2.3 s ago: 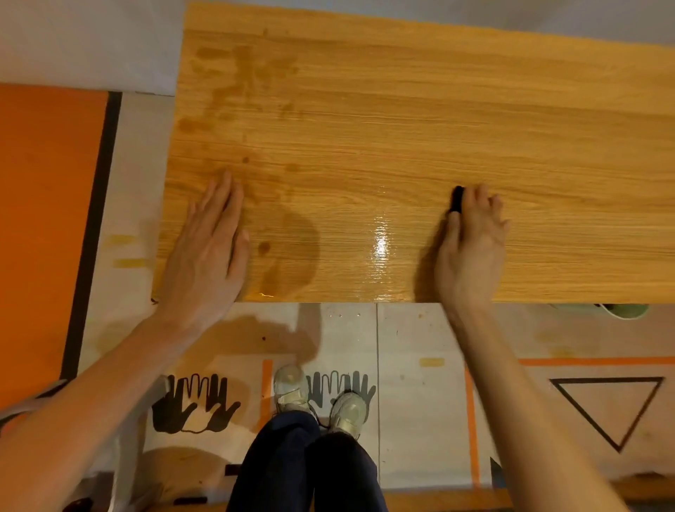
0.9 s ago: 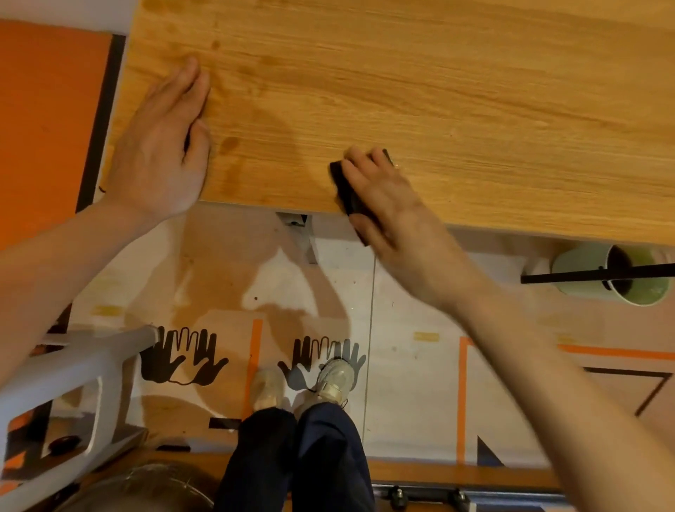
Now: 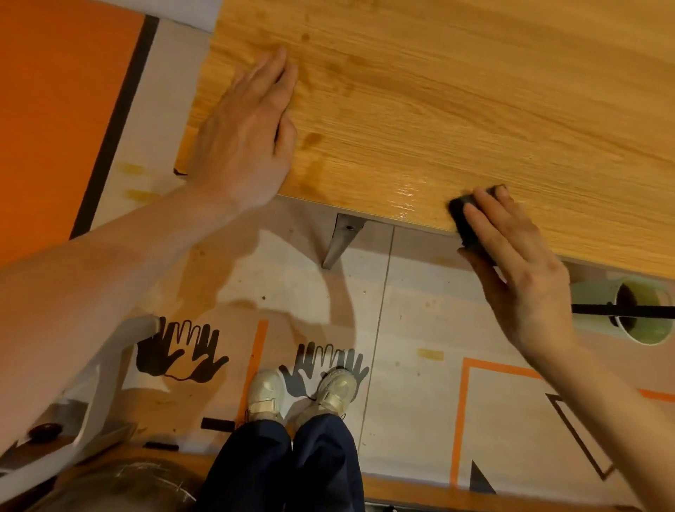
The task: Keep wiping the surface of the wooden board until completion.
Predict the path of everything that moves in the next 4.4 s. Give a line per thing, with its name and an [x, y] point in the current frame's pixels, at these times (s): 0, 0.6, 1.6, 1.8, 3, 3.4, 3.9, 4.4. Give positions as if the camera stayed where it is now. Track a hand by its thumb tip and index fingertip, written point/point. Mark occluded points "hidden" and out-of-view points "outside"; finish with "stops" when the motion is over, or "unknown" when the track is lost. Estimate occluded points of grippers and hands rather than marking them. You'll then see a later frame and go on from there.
small black wiping cloth: [478, 220] [451, 212] [320, 126] [340, 76] [272, 135] [274, 146] [205, 138] [192, 152]
left hand: [287, 104]/[286, 49] [243, 96]/[236, 53] [237, 96]/[237, 57] [239, 93]/[237, 60] [218, 82]/[216, 42] [185, 175]/[177, 148] [185, 176]/[174, 143] [165, 180]/[181, 151]
right hand: [467, 244]/[472, 202] [435, 238]/[438, 196] [316, 135]/[304, 98] [325, 89]/[326, 50] [263, 153]/[250, 112] [272, 176]/[254, 138] [206, 163]/[184, 128] [204, 183]/[178, 143]

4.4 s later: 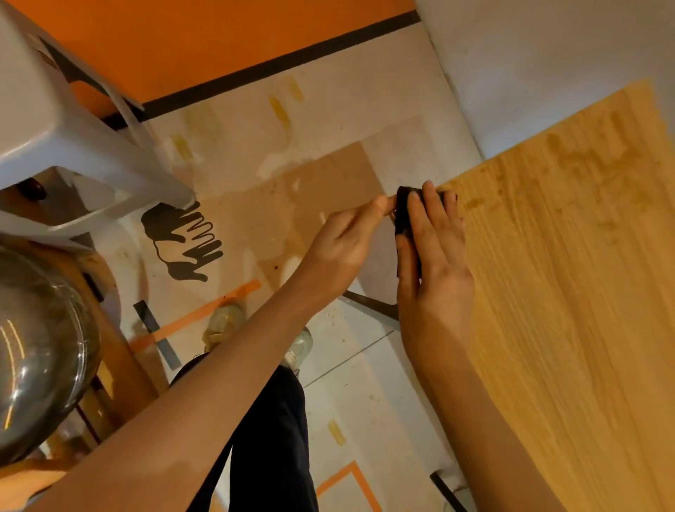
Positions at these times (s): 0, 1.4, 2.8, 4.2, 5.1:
small black wiping cloth: [422, 215] [422, 212] [490, 164] [560, 156] [577, 202]
left hand: [381, 207]/[409, 198] [403, 221]/[403, 199] [456, 235]/[446, 186] [511, 199]/[504, 146] [514, 188]/[501, 139]
right hand: [404, 240]/[419, 199] [408, 193]/[403, 199] [473, 183]/[463, 165] [541, 170]/[545, 136] [558, 217]/[563, 182]

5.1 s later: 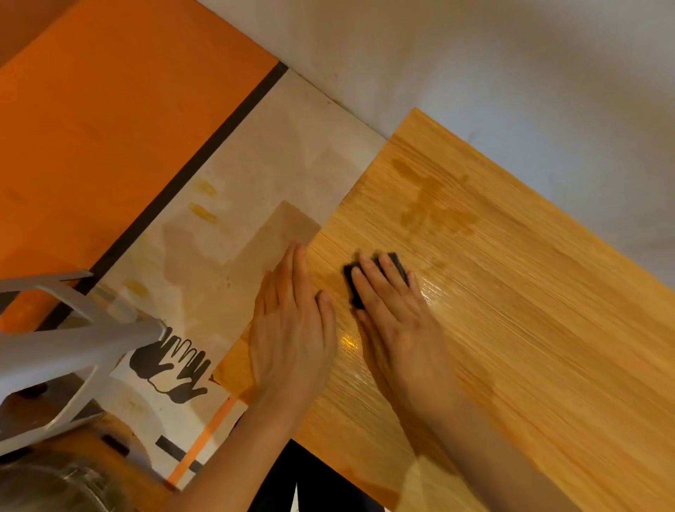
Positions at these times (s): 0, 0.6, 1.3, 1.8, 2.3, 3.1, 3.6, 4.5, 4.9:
small black wiping cloth: [374, 281] [413, 206] [380, 274] [418, 220] [416, 205] [460, 176] [453, 128] [430, 184] [387, 195]
left hand: [319, 289]/[293, 248] [319, 293]/[292, 252] [321, 292]/[295, 248] [329, 292]/[298, 242] [356, 241]/[328, 197] [352, 239]/[324, 204] [352, 237]/[324, 200] [355, 235]/[326, 197] [356, 235]/[327, 196]
right hand: [361, 307]/[357, 266] [394, 219]/[405, 185] [361, 297]/[367, 258] [399, 236]/[407, 201] [401, 225]/[404, 189] [443, 188]/[453, 156] [445, 139]/[453, 112] [422, 200]/[424, 158] [379, 215]/[372, 179]

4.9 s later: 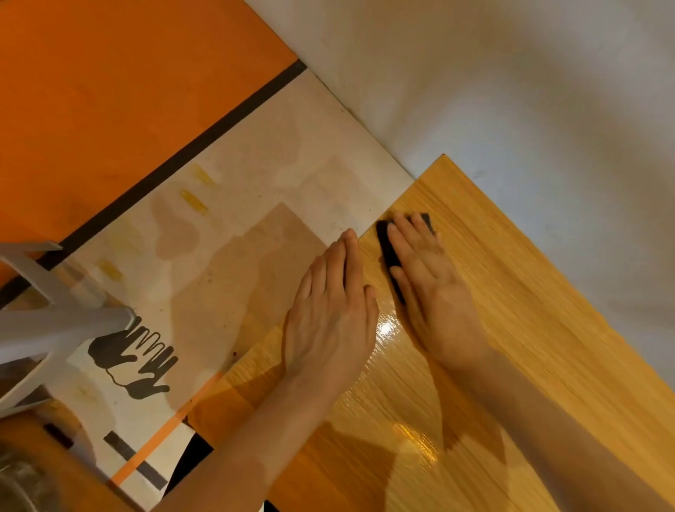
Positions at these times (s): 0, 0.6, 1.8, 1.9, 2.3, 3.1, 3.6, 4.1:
small black wiping cloth: [405, 248] [412, 182] [301, 317] [348, 267] [313, 293] [266, 386] [370, 485] outside
left hand: [365, 283]/[341, 235] [364, 285]/[335, 231] [247, 398]/[221, 345] [247, 399]/[222, 344] [178, 456]/[180, 397] [191, 453]/[185, 394] outside/[199, 442] outside/[426, 500]
right hand: [393, 267]/[392, 227] [400, 159]/[409, 189] [275, 309]/[279, 302] [332, 257]/[328, 249] [299, 314]/[306, 273] [238, 405]/[268, 354] [372, 492]/[377, 452] outside

